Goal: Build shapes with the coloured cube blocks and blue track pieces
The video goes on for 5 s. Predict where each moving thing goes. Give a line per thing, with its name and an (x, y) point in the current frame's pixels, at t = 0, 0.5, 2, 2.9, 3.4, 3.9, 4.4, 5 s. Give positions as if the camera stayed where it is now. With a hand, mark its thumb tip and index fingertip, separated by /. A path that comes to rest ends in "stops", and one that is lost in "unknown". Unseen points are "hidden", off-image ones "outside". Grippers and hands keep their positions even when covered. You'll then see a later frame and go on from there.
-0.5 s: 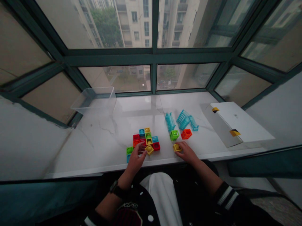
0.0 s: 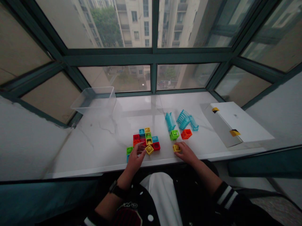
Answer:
blue cube block: (128, 159) hidden (142, 150) hidden hidden hidden hidden (143, 151)
left hand: (146, 150)/(144, 144) (141, 149)/(139, 143) (141, 152)/(139, 143) (148, 152)/(150, 144) (149, 153)/(150, 144) (153, 154)/(150, 142) (154, 154)/(154, 146) (156, 154)/(155, 145)
right hand: (176, 152)/(174, 144) (175, 149)/(173, 143) (159, 154)/(156, 150) (158, 153)/(157, 151) (159, 152)/(158, 152) (159, 148)/(157, 148) (158, 152)/(155, 142) (157, 154)/(155, 141)

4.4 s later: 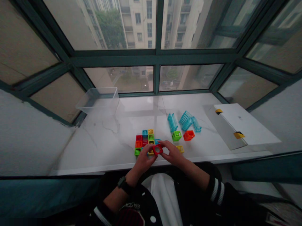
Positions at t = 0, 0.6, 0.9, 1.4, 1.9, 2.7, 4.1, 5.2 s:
red cube block: (158, 149) (159, 148) (173, 141) (199, 142) (191, 148) stops
left hand: (156, 155)/(156, 147) (158, 154)/(157, 146) (152, 151)/(153, 144) (149, 152)/(150, 145) (149, 152)/(149, 146) (146, 150)/(147, 145) (154, 155)/(155, 146) (155, 152)/(154, 142)
right hand: (160, 152)/(157, 142) (159, 155)/(157, 141) (172, 147)/(173, 135) (196, 145)/(201, 136) (189, 151)/(191, 143) (194, 149)/(195, 142) (161, 151)/(157, 144) (159, 151)/(157, 142)

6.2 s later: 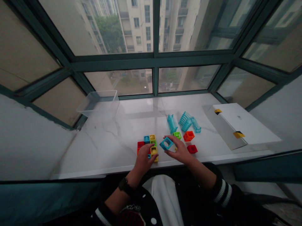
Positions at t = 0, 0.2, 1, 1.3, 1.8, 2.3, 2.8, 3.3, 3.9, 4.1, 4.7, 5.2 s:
yellow cube block: (156, 159) (156, 159) (156, 159) (156, 159) (156, 159) (156, 159) (156, 159) (156, 159) (154, 158) (154, 158) (158, 154) (156, 148)
blue cube block: (166, 144) (185, 135) (204, 136) (201, 137) stops
left hand: (156, 154)/(154, 145) (153, 155)/(154, 148) (153, 156)/(154, 151) (153, 156)/(154, 152) (153, 156)/(154, 152) (154, 155)/(154, 152) (154, 155)/(154, 152) (147, 152)/(149, 149) (149, 155)/(154, 152) (149, 156)/(154, 153) (149, 154)/(153, 151) (158, 153)/(155, 143)
right hand: (165, 151)/(165, 137) (181, 141)/(184, 130) (200, 139)/(205, 133) (198, 141)/(202, 134) (198, 140)/(203, 133) (199, 128)/(198, 134) (198, 127)/(198, 133) (193, 131)/(189, 130) (158, 161)/(154, 160) (158, 164)/(155, 161) (164, 157)/(164, 156) (162, 153)/(163, 153)

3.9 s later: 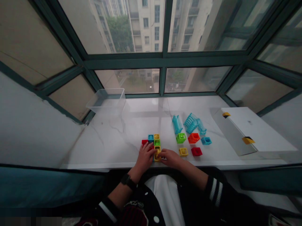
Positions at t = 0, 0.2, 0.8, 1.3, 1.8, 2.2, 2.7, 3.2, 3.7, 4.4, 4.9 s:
yellow cube block: (157, 157) (157, 157) (162, 153) (161, 146) (163, 148) (168, 150) (188, 147) (187, 148) (185, 150) stops
left hand: (153, 154)/(157, 151) (153, 155)/(157, 152) (153, 152)/(157, 150) (162, 152)/(159, 142) (163, 154)/(161, 144) (168, 156)/(164, 147) (179, 159)/(176, 145) (180, 156)/(181, 150) (180, 156)/(181, 149) (180, 156)/(181, 149) (183, 156)/(183, 149)
right hand: (161, 161)/(158, 159) (161, 163)/(158, 160) (168, 157)/(168, 155) (166, 153)/(167, 152) (166, 153)/(166, 143) (169, 155)/(165, 144) (189, 152)/(186, 142) (189, 153)/(186, 144) (187, 154)/(184, 145) stops

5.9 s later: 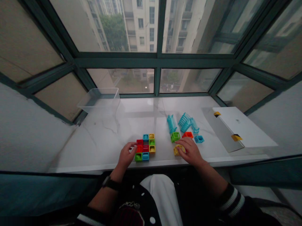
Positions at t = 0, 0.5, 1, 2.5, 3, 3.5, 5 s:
blue cube block: (146, 156) (146, 156) (146, 159) (155, 146) (158, 147) (167, 144) (203, 136)
left hand: (136, 146)/(138, 144) (146, 149)/(147, 144) (149, 148)/(149, 147) (157, 153)/(155, 143) (157, 154)/(156, 142) (163, 151)/(163, 140) (150, 146)/(151, 140)
right hand: (178, 148)/(175, 143) (152, 165)/(146, 158) (152, 165)/(148, 160) (160, 149)/(160, 144) (160, 151)/(158, 142) (164, 151)/(166, 136) (198, 138)/(201, 134)

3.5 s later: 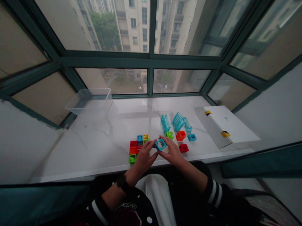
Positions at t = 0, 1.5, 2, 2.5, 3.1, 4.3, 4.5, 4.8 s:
blue cube block: (160, 144) (195, 134) (195, 134) (195, 135) (189, 135) stops
green cube block: (133, 159) (133, 159) (133, 159) (133, 159) (133, 159) (130, 163) (126, 156) (132, 152)
left hand: (157, 152)/(157, 140) (144, 147)/(145, 141) (143, 148)/(144, 141) (138, 148)/(139, 142) (132, 152)/(134, 145) (130, 160)/(128, 154) (123, 155)/(123, 150) (130, 153)/(129, 145)
right hand: (158, 151)/(159, 136) (191, 137)/(194, 132) (190, 138)/(194, 133) (190, 138)/(194, 132) (183, 132)/(182, 127) (143, 165)/(136, 153) (142, 165)/(136, 152) (140, 156)/(139, 144)

